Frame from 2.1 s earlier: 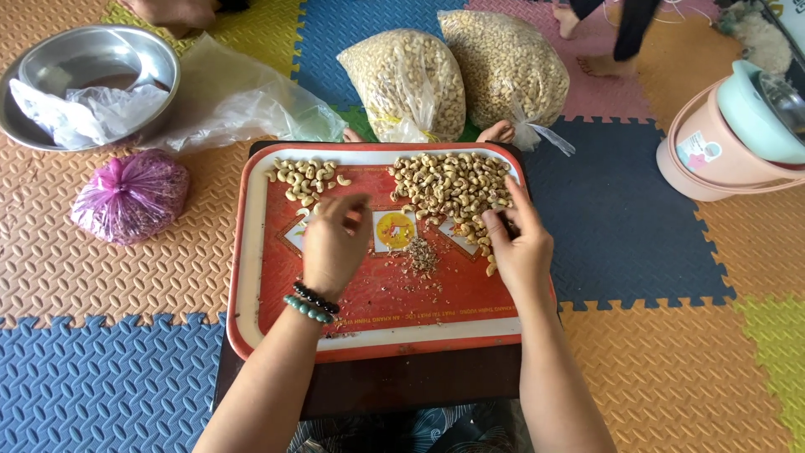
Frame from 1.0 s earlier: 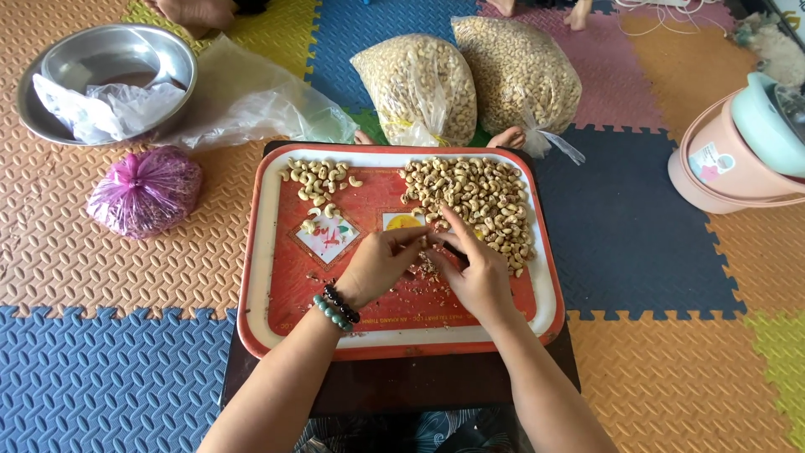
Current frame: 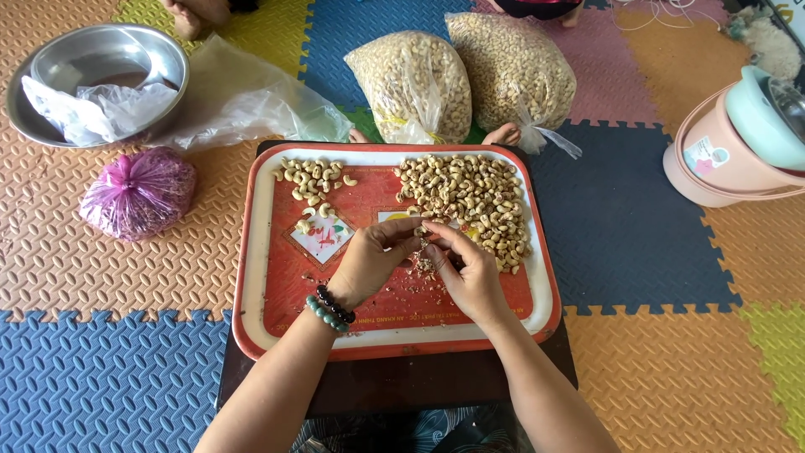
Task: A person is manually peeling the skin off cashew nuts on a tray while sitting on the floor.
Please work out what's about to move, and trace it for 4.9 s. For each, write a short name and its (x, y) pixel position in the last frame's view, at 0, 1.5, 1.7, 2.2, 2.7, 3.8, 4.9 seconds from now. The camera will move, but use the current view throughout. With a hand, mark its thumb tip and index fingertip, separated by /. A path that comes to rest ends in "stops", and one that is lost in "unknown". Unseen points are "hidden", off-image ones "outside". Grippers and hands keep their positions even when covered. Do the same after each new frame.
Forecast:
left hand: (418, 243)/(420, 221) (420, 238)/(418, 224) (412, 229)/(416, 221) (419, 241)/(417, 219) (418, 240)/(420, 224) (418, 240)/(424, 235) (403, 223)/(408, 218)

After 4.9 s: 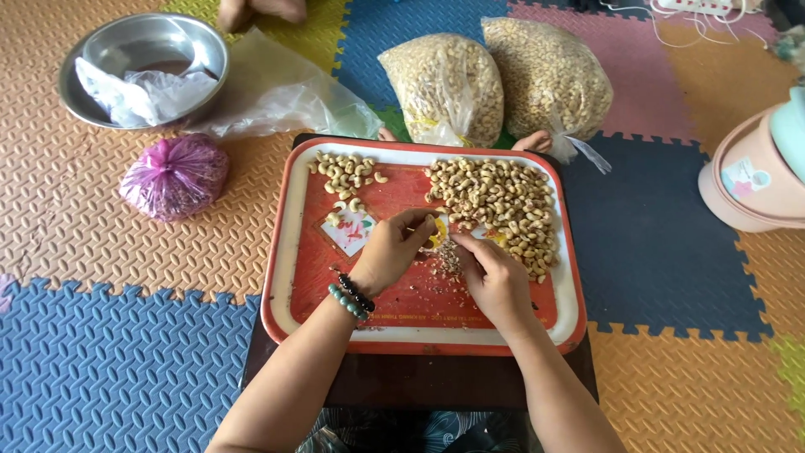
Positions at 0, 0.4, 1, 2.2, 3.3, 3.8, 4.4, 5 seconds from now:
left hand: (428, 223)/(432, 218) (429, 223)/(433, 215) (435, 232)/(437, 222) (441, 243)/(440, 230) (437, 245)/(438, 229) (443, 245)/(439, 237) (440, 238)/(439, 231) (434, 233)/(439, 224)

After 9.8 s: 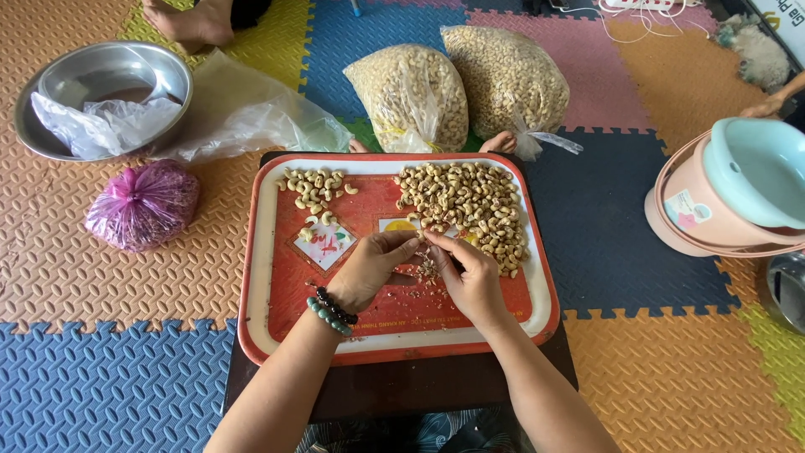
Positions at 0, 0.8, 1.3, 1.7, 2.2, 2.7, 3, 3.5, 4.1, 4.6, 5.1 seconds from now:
small black-handled peeling knife: (457, 264) (461, 263) (453, 266) (456, 268) (452, 269) (468, 255) (504, 230) (547, 290) (467, 257) (469, 256) (483, 255)
cashew nut: hidden hidden hidden hidden hidden hidden hidden hidden (429, 243) (423, 232) (385, 226)
left hand: (418, 241)/(422, 235) (414, 240)/(423, 239) (419, 242)/(422, 237) (424, 245)/(419, 238) (426, 251)/(419, 244) (416, 243)/(408, 237) (357, 206)/(307, 181) (416, 246)/(417, 230) (424, 249)/(425, 241) (422, 242)/(419, 229) (392, 228)/(394, 215)
right hand: (434, 247)/(425, 232) (438, 245)/(428, 230) (431, 252)/(423, 235) (432, 253)/(425, 235) (429, 253)/(422, 233) (450, 238)/(443, 218) (493, 225)/(501, 192) (479, 244)/(473, 217) (436, 249)/(452, 206) (446, 241)/(435, 222) (467, 279)/(459, 242)

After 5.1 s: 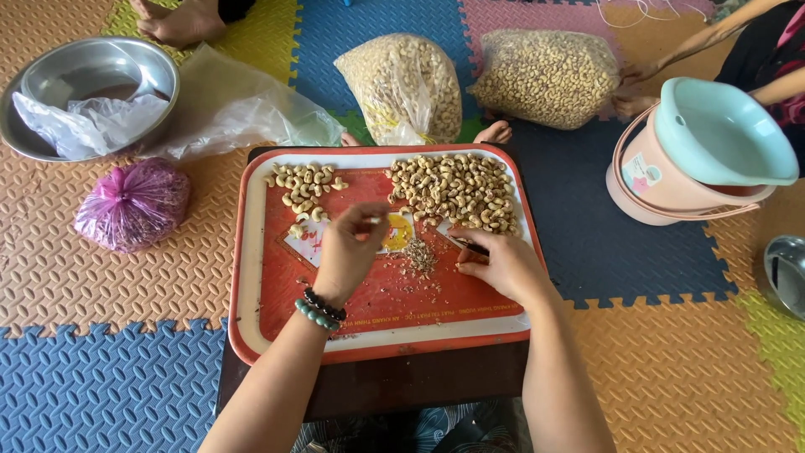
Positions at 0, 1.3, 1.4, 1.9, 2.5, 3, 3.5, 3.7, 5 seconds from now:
small black-handled peeling knife: (475, 248) (501, 228) (487, 236) (464, 245) (471, 244) (468, 245) (464, 246) (458, 249) (447, 258)
cashew nut: hidden hidden hidden hidden hidden hidden (427, 239) (421, 244) (410, 231)
left hand: (383, 223)/(385, 209) (364, 207)/(370, 202) (341, 202)/(337, 189) (425, 248)/(431, 235) (422, 249)/(422, 240) (377, 220)/(372, 199) (421, 245)/(428, 227) (423, 245)/(425, 221) (403, 241)/(412, 219)
right hand: (460, 272)/(451, 235) (482, 224)/(496, 186) (470, 242)/(472, 197) (431, 251)/(444, 203) (437, 237)/(453, 196) (488, 252)/(479, 209) (432, 250)/(441, 205) (427, 245)/(438, 203) (424, 246)/(417, 231)

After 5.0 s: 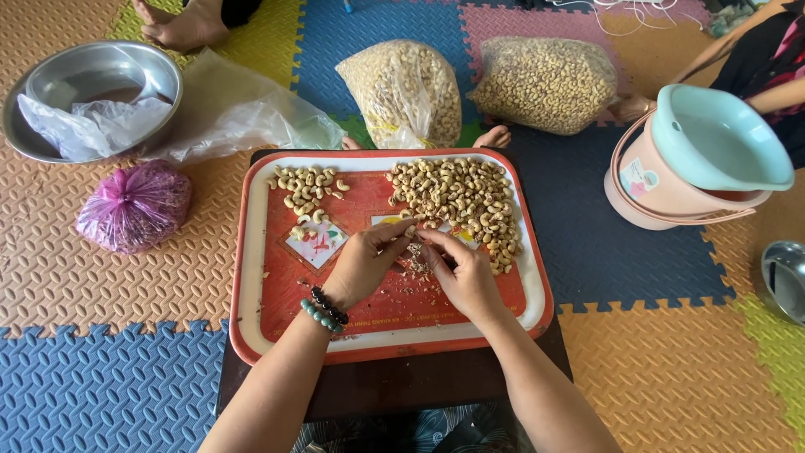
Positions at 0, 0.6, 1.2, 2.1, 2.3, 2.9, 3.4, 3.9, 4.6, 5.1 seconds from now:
left hand: (404, 242)/(412, 219) (406, 239)/(414, 221) (409, 244)/(412, 230) (414, 247)/(415, 231) (412, 247)/(414, 233) stops

